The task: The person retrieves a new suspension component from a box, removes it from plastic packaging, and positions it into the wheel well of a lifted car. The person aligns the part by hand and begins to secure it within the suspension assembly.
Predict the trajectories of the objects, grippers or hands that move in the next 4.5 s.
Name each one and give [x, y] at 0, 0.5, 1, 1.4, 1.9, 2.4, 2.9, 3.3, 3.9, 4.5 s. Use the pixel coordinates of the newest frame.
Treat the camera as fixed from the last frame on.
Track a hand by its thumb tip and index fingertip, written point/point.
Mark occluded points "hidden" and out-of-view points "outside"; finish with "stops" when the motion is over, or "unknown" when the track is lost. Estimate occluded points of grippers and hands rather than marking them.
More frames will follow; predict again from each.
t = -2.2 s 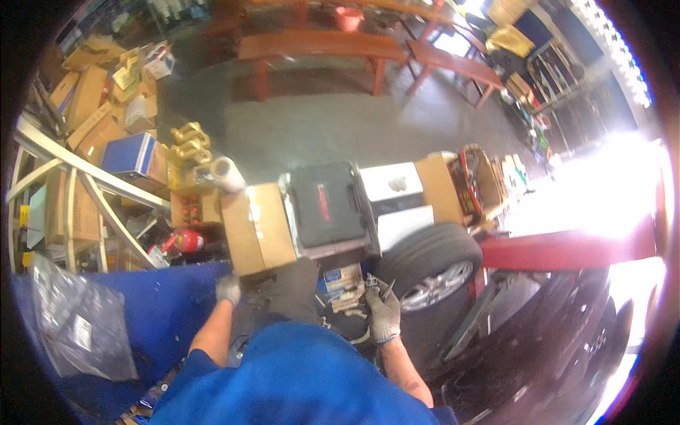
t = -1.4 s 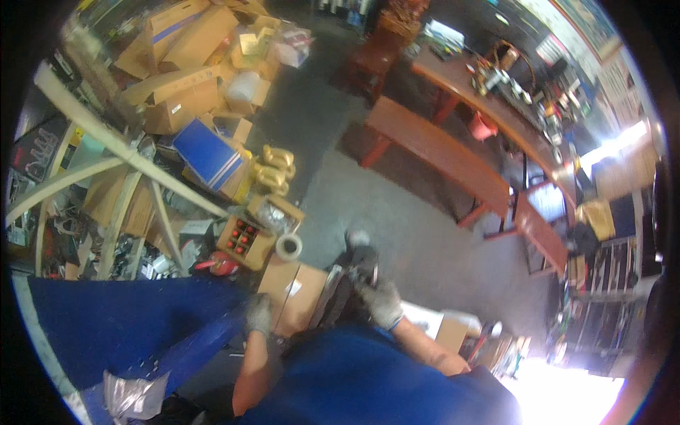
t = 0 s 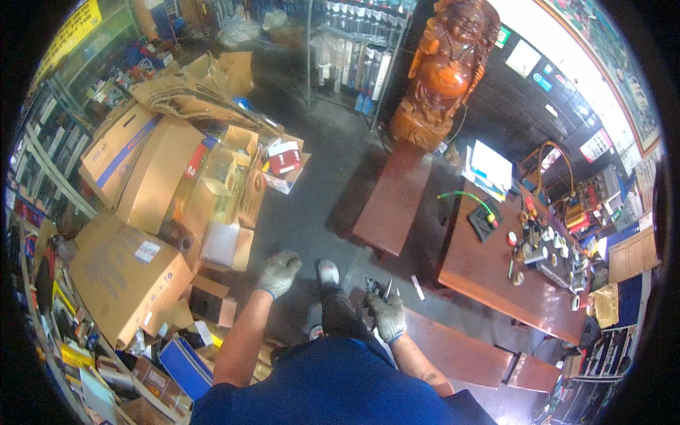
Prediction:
bunch of metal bolts and small tools: [378, 289] [354, 117] [339, 58] [302, 34] [283, 26] [262, 19] [238, 24] [236, 35] [232, 34] [262, 37]
large taped cardboard box: [202, 76] [202, 76] [202, 76] [202, 76] [202, 76] [202, 76] [194, 82] [206, 102] stops
left hand: [298, 263]/[294, 257] [254, 229]/[253, 234] [278, 118]/[278, 118] [272, 72]/[271, 75] [250, 76]/[250, 76] [240, 58]/[241, 58] [210, 59]/[209, 63] [234, 69]/[240, 73] [228, 47]/[232, 51] [236, 67]/[235, 72]
right hand: [368, 294]/[366, 291] [347, 118]/[347, 115] [334, 59]/[334, 61] [298, 34]/[298, 37] [279, 26]/[280, 30] [259, 20]/[261, 22] [238, 24]/[239, 27] [237, 35]/[237, 37] [233, 35]/[231, 37] [261, 38]/[263, 40]

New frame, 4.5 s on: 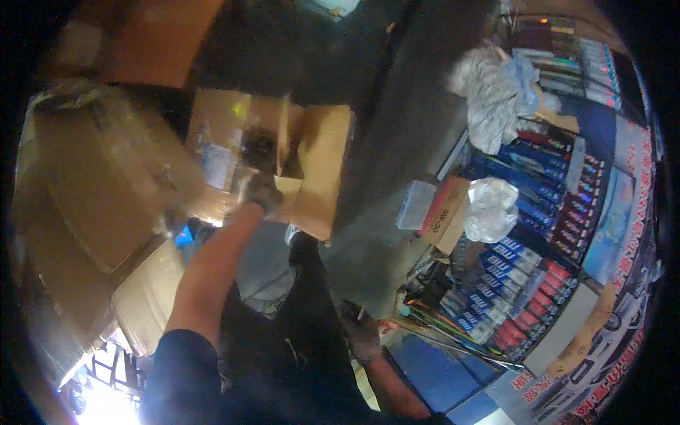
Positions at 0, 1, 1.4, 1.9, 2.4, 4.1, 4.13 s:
bunch of metal bolts and small tools: [353, 311] [361, 297] [360, 296] [358, 296] hidden [438, 280] [441, 282]
smaller brown cardboard box: [271, 159] [259, 181] [266, 183] [282, 145] [359, 236] stops
clear plastic bag with yellow print: hidden hidden hidden [268, 149] [247, 148] outside outside
silver control arm with blue cap: hidden hidden hidden [278, 149] [275, 154] outside outside
left hand: [280, 194]/[275, 181] [257, 184]/[250, 181] [253, 179]/[251, 178] [270, 76]/[279, 74] [257, 143]/[252, 145] outside/[298, 391] outside/[302, 404]
right hand: [342, 319]/[344, 306] [344, 301]/[343, 295] [343, 299]/[342, 293] [339, 300]/[340, 292] [331, 301]/[340, 302] [429, 279]/[420, 264] [433, 282]/[424, 265]

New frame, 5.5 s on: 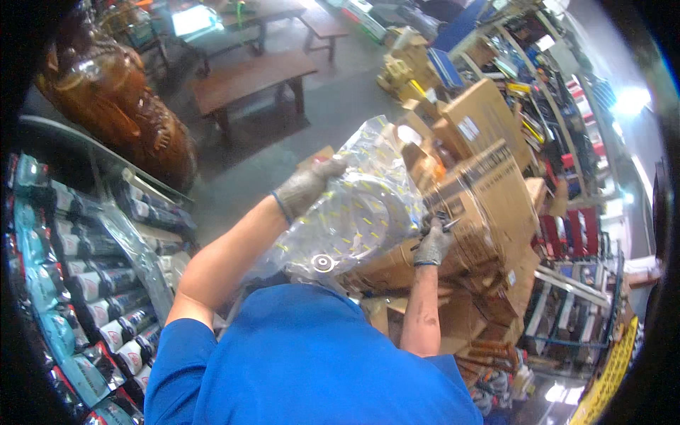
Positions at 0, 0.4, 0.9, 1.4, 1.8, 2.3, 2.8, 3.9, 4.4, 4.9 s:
bunch of metal bolts and small tools: [439, 221] [355, 121] [306, 62] [331, 26] [370, 12] [394, 12] [393, 3] [398, 6] [389, 13] [380, 3]
clear plastic bag with yellow print: [348, 207] [316, 86] [279, 35] [307, 6] outside outside outside outside outside outside
silver control arm with blue cap: [359, 207] [318, 88] [280, 30] [307, 9] outside outside outside outside outside outside
left hand: [343, 164]/[353, 169] [307, 83]/[314, 88] [288, 39]/[289, 48] [312, 20]/[315, 28] [348, 3]/[351, 12] [377, 14]/[376, 18] outside/[388, 1] [394, 1]/[393, 5] [383, 2]/[384, 4] outside
right hand: [434, 217]/[430, 214] [351, 121]/[349, 119] [290, 63]/[296, 64] [317, 26]/[325, 28] [356, 10]/[362, 12] [383, 9]/[388, 11] [387, 1]/[388, 3] [392, 4]/[391, 5] [385, 11]/[389, 15] [375, 2]/[378, 3]

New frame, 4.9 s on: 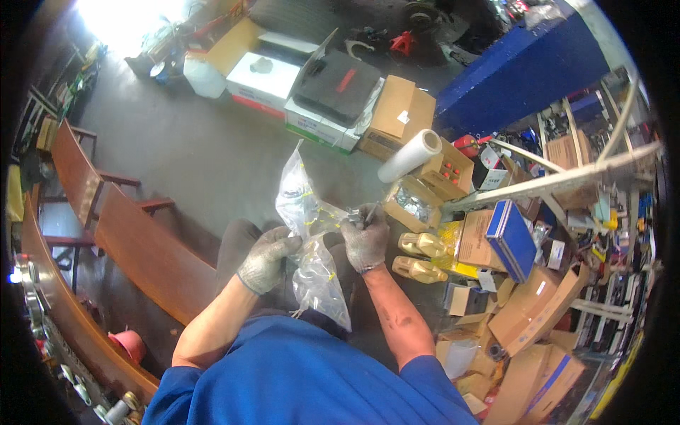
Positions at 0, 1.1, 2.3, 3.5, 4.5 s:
bunch of metal bolts and small tools: [362, 218] [371, 279] [326, 277] [376, 250] [352, 269]
clear plastic bag with yellow print: [311, 236] [262, 294] [264, 290] [274, 271] [252, 282]
silver control arm with blue cap: [308, 236] [264, 280] [268, 274] [255, 325] [237, 271]
left hand: [294, 243]/[310, 236] [200, 277]/[194, 274] [229, 268]/[227, 253] [206, 315]/[212, 318] [190, 285]/[182, 276]
right hand: [345, 222]/[356, 218] [355, 279]/[366, 272] [306, 284]/[313, 277] [355, 246]/[363, 237] [320, 278]/[328, 274]

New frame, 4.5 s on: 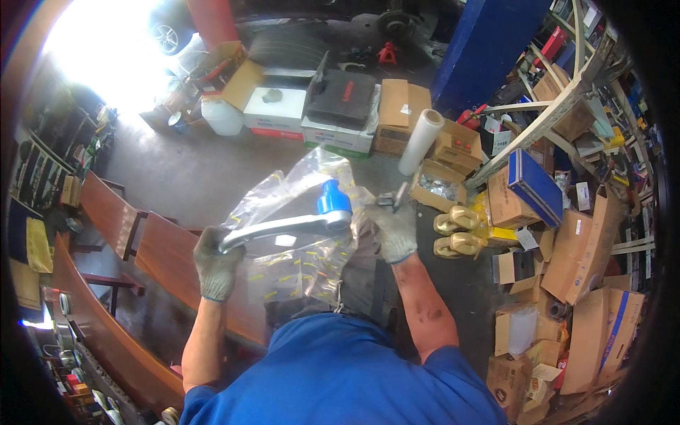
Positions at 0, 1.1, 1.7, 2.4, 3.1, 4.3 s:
bunch of metal bolts and small tools: [391, 199] [396, 213] [395, 239] [378, 235] [333, 235] [326, 234]
clear plastic bag with yellow print: [303, 228] [314, 217] [326, 213] [322, 208] [314, 197] [314, 197]
silver control arm with blue cap: [287, 225] [311, 248] [298, 234] [254, 217] [295, 228] [301, 235]
left hand: [241, 246]/[233, 236] [271, 243]/[267, 234] [276, 201]/[264, 192] [222, 188]/[258, 175] [293, 233]/[310, 212] [293, 227]/[310, 219]
right hand: [365, 214]/[372, 211] [377, 227]/[381, 219] [370, 248]/[370, 243] [354, 245]/[369, 232] [316, 247]/[330, 232] [316, 255]/[318, 239]

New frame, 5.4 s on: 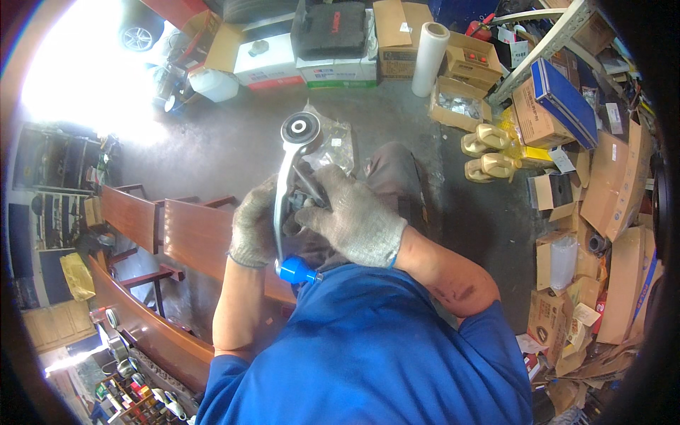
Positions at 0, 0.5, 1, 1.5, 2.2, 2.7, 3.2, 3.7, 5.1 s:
bunch of metal bolts and small tools: [308, 189] [314, 199] [308, 208] [296, 223] [304, 220] [307, 219] [309, 224] [307, 224] [310, 210]
silver control arm with blue cap: [286, 197] [292, 210] [294, 223] [297, 228] [297, 228] [302, 228] [303, 229] [310, 233] [302, 233]
left hand: [267, 185]/[296, 171] [274, 196]/[300, 189] [281, 210]/[303, 202] [279, 218]/[303, 212] [283, 215]/[306, 209] [288, 215]/[311, 209] [291, 216]/[312, 211] [296, 215]/[318, 207] [291, 219]/[302, 205]
right hand: [302, 215]/[307, 185] [304, 218]/[317, 202] [305, 225]/[314, 210] [294, 240]/[296, 221] [303, 234]/[302, 225] [302, 233]/[310, 220] [308, 233]/[313, 220] [311, 234]/[312, 219] [303, 223]/[308, 216]

